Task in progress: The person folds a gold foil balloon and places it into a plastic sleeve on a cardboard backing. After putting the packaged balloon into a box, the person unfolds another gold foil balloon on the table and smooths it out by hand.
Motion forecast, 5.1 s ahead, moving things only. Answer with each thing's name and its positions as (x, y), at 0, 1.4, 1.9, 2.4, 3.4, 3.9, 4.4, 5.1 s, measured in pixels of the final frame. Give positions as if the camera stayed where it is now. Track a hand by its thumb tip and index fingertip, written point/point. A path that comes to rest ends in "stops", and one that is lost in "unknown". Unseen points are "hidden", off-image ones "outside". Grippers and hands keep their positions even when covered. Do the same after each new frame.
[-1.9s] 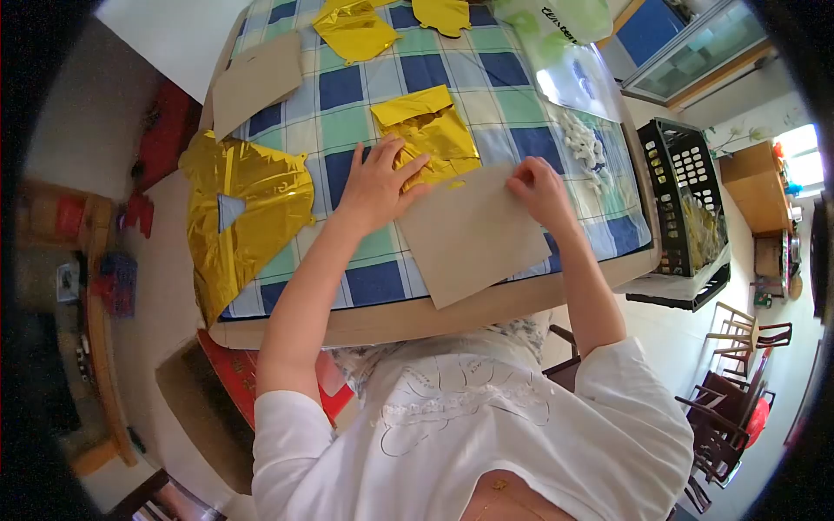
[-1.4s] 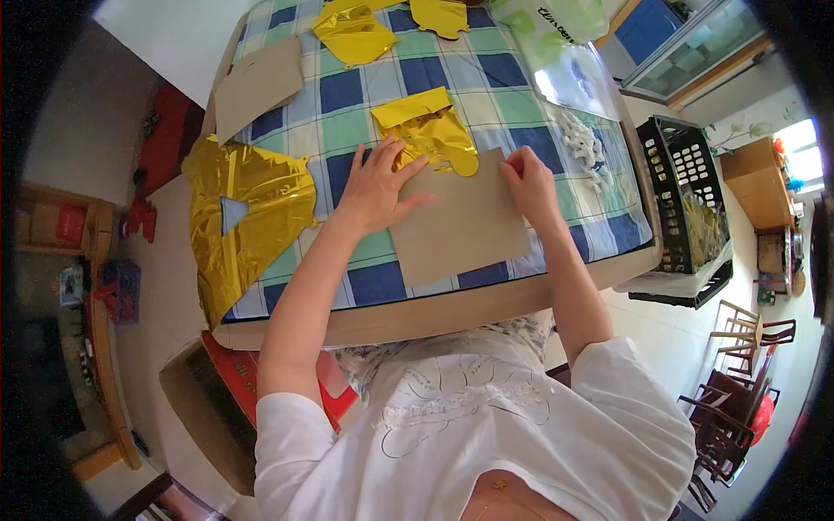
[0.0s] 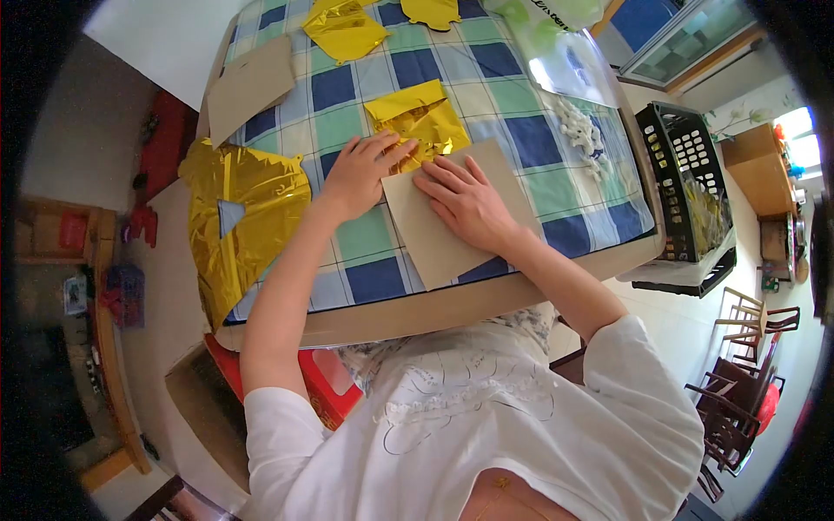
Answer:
folded gold foil balloon: (418, 122) (418, 122) (416, 120) (416, 118) (458, 182) (458, 198) stops
left hand: (387, 172)/(411, 146) (409, 147)/(373, 128) (408, 149)/(380, 142) (408, 147)/(392, 142) (445, 158)/(449, 134) (463, 199)/(466, 161) (465, 204)/(468, 169) unknown
right hand: (435, 203)/(419, 179) (468, 197)/(452, 171) (471, 197)/(459, 169) (483, 198)/(461, 172) (483, 199)/(472, 176) (500, 157)/(493, 137) (487, 142)/(491, 137) (479, 141)/(478, 128)

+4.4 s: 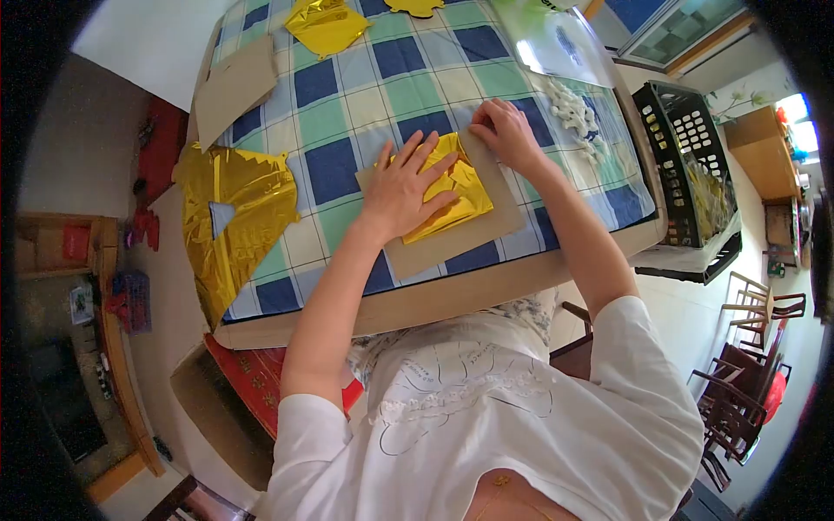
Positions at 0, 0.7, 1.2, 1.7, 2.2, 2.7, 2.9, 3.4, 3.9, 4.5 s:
folded gold foil balloon: (444, 186) (449, 186) (453, 186) (452, 188) (447, 190) (428, 190) stops
right hand: (473, 128)/(478, 122) (464, 127)/(463, 114) (470, 129)/(468, 123) (461, 130)/(464, 125) (456, 132)/(457, 122) (424, 147)/(415, 128) (402, 181)/(392, 151) (403, 184)/(396, 152) (434, 171)/(432, 135) (444, 174)/(442, 138)

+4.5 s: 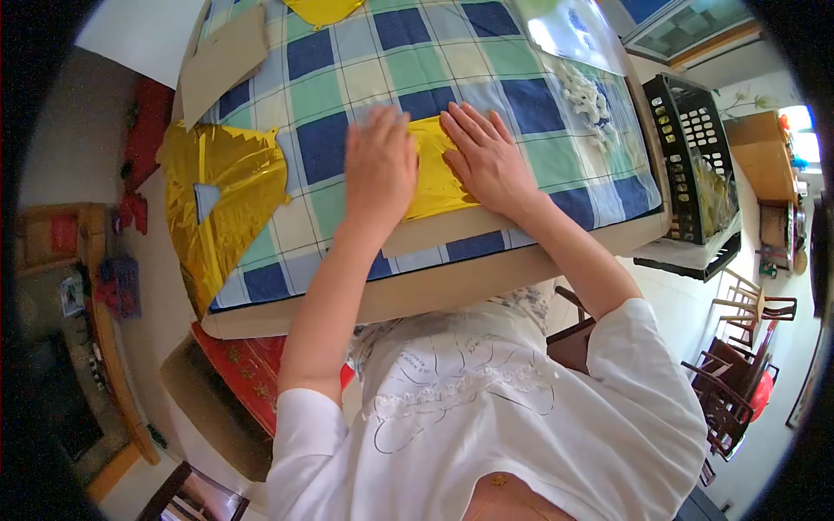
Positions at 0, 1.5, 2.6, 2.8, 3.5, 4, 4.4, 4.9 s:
folded gold foil balloon: (430, 167) (438, 165) (456, 172) (460, 191) (453, 186) (438, 149) stops
brown cardboard backing card: (435, 182) (435, 182) (456, 192) (487, 230) (481, 81) (434, 141) stops
left hand: (413, 145)/(403, 109) (451, 171)/(441, 127) (440, 160)/(431, 116) (440, 167)/(436, 123) (466, 254)/(469, 208) (453, 204)/(450, 162) (389, 178)/(368, 142) (423, 141)/(419, 105)
right hand: (449, 154)/(447, 115) (453, 154)/(449, 117) (512, 170)/(513, 165) (545, 204)/(541, 199) (543, 93)/(546, 85) (493, 120)/(492, 108) (435, 141)/(427, 108) (440, 136)/(424, 104)

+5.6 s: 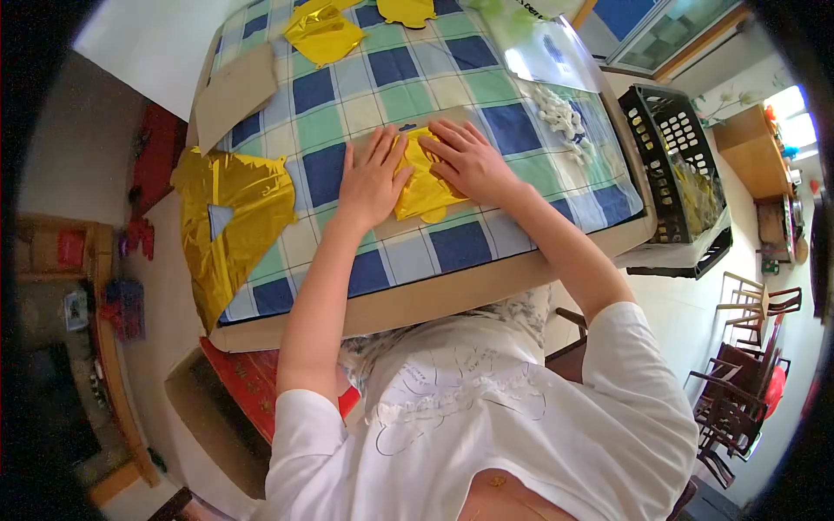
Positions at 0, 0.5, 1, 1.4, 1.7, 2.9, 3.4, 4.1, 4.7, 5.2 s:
folded gold foil balloon: (421, 175) (425, 171) (427, 167) (428, 164) (425, 164) (420, 155) (426, 158) stops
left hand: (404, 167)/(398, 135) (437, 216)/(428, 157) unknown
right hand: (434, 167)/(425, 139) (435, 162)/(425, 138) (493, 213)/(466, 204) (487, 205)/(461, 188) (487, 217)/(448, 212) (444, 190)/(428, 162) (423, 241)/(407, 210) (437, 273)/(428, 234) (440, 232)/(419, 205) (481, 232)/(451, 214)

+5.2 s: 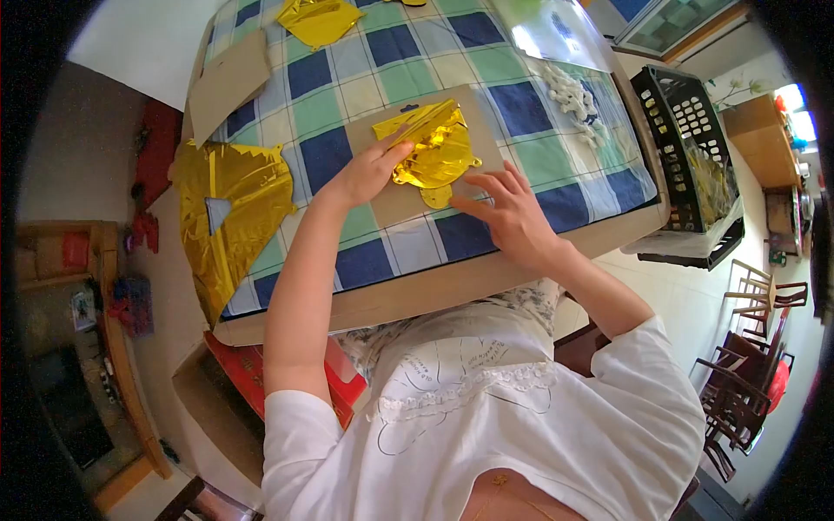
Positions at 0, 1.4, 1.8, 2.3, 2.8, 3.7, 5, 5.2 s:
right hand: (489, 219)/(457, 200) (474, 198)/(426, 168) (440, 185)/(417, 154) (421, 186)/(423, 149) (408, 197)/(403, 168) (404, 200)/(400, 161) (452, 179)/(451, 145) (455, 178)/(455, 142)

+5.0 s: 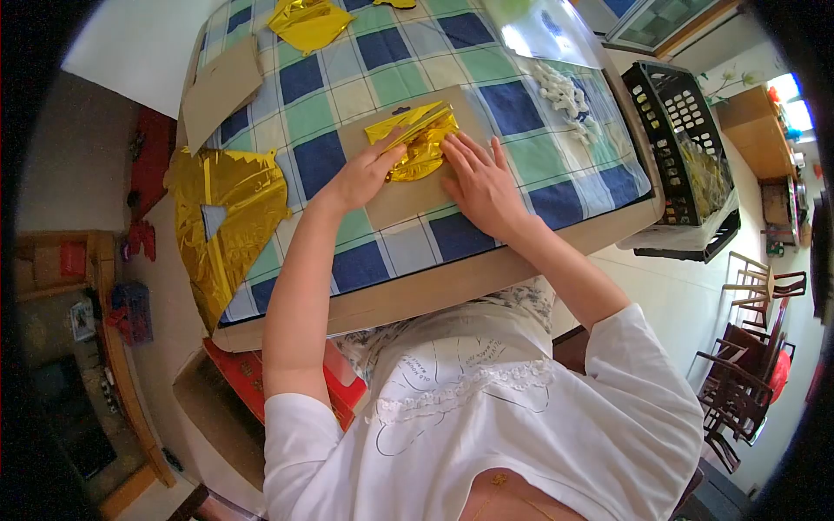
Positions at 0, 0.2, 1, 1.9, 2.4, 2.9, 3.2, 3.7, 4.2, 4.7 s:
small white ribbon bundle: hidden hidden hidden hidden (597, 110) (470, 140) hidden hidden hidden hidden
left hand: (399, 147)/(402, 141) (400, 146)/(404, 139) (412, 169)/(418, 132) (415, 186)/(425, 142) (411, 182)/(427, 139) (412, 175)/(429, 135) unknown
right hand: (445, 180)/(443, 145) (448, 179)/(447, 143) (453, 171)/(450, 140) (602, 127)/(608, 126) (603, 117)/(606, 114) (490, 166)/(478, 147) (463, 179)/(442, 154) (485, 179)/(457, 156) (516, 174)/(494, 164) (430, 135)/(422, 108)

